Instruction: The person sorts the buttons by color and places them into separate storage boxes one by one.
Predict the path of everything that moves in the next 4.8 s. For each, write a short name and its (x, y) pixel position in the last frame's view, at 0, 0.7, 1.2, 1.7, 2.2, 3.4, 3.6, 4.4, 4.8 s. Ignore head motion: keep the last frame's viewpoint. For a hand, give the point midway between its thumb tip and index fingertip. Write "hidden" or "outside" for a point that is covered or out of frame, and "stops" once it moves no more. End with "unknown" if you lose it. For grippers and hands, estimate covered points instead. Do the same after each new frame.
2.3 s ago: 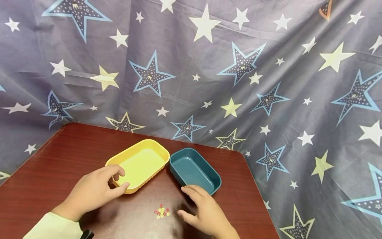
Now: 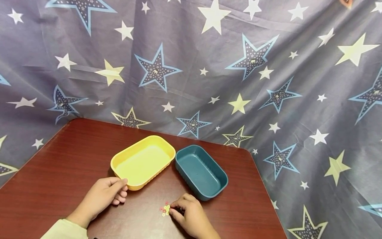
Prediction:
small red button: (173, 208) (173, 208) (173, 208) (172, 209) (172, 210) (180, 193) (180, 185) (174, 164) (168, 157)
right hand: (168, 208) (171, 209) (172, 209) (171, 210) (172, 210) (175, 192) (177, 184) (171, 162) (165, 157)

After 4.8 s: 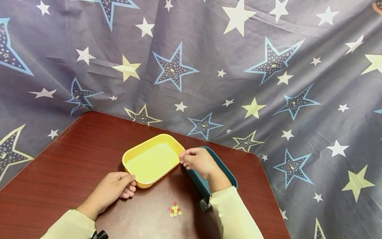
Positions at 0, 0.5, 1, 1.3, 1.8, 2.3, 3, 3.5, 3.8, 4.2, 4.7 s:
small red button: (181, 158) (175, 152) (163, 150) (161, 152) (159, 154) (159, 160) stops
right hand: (177, 157) (170, 150) (160, 149) (158, 151) (157, 153) (158, 148) (168, 151) (169, 167) (169, 181) (172, 196) (175, 210)

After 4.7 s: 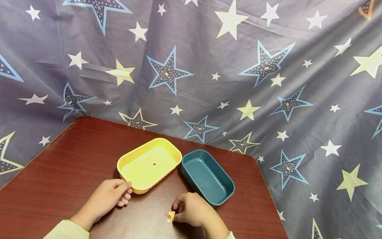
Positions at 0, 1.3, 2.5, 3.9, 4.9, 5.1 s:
small yellow button: (174, 212) (173, 212) (178, 197) (192, 177) (194, 169) (194, 170)
right hand: (171, 215) (172, 211) (174, 197) (188, 175) (191, 169) (191, 171)

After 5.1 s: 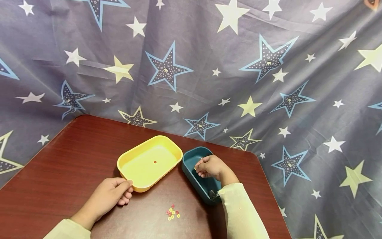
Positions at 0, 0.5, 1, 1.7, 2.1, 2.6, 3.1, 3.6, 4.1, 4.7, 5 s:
right hand: (192, 169) (191, 168) (191, 169) (191, 169) (193, 169) (193, 168) (189, 174) (180, 187) (176, 201) (177, 212) (176, 214)

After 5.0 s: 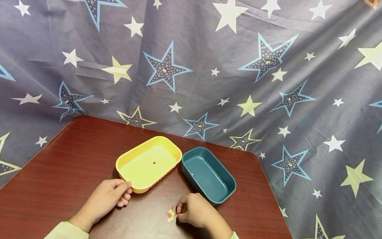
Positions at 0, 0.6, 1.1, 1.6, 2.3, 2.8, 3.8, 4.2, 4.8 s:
small yellow button: (177, 216) hidden hidden (181, 207) (189, 189) (193, 179) (198, 171) (199, 173) (198, 178)
right hand: (176, 215) (175, 218) (176, 218) (180, 206) (185, 187) (189, 177) (195, 170) stops

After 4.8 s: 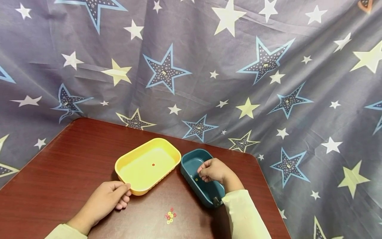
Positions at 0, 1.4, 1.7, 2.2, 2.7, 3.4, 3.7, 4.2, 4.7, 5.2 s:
right hand: (195, 173) (184, 190) (177, 199) (172, 209) (170, 210) (170, 212) stops

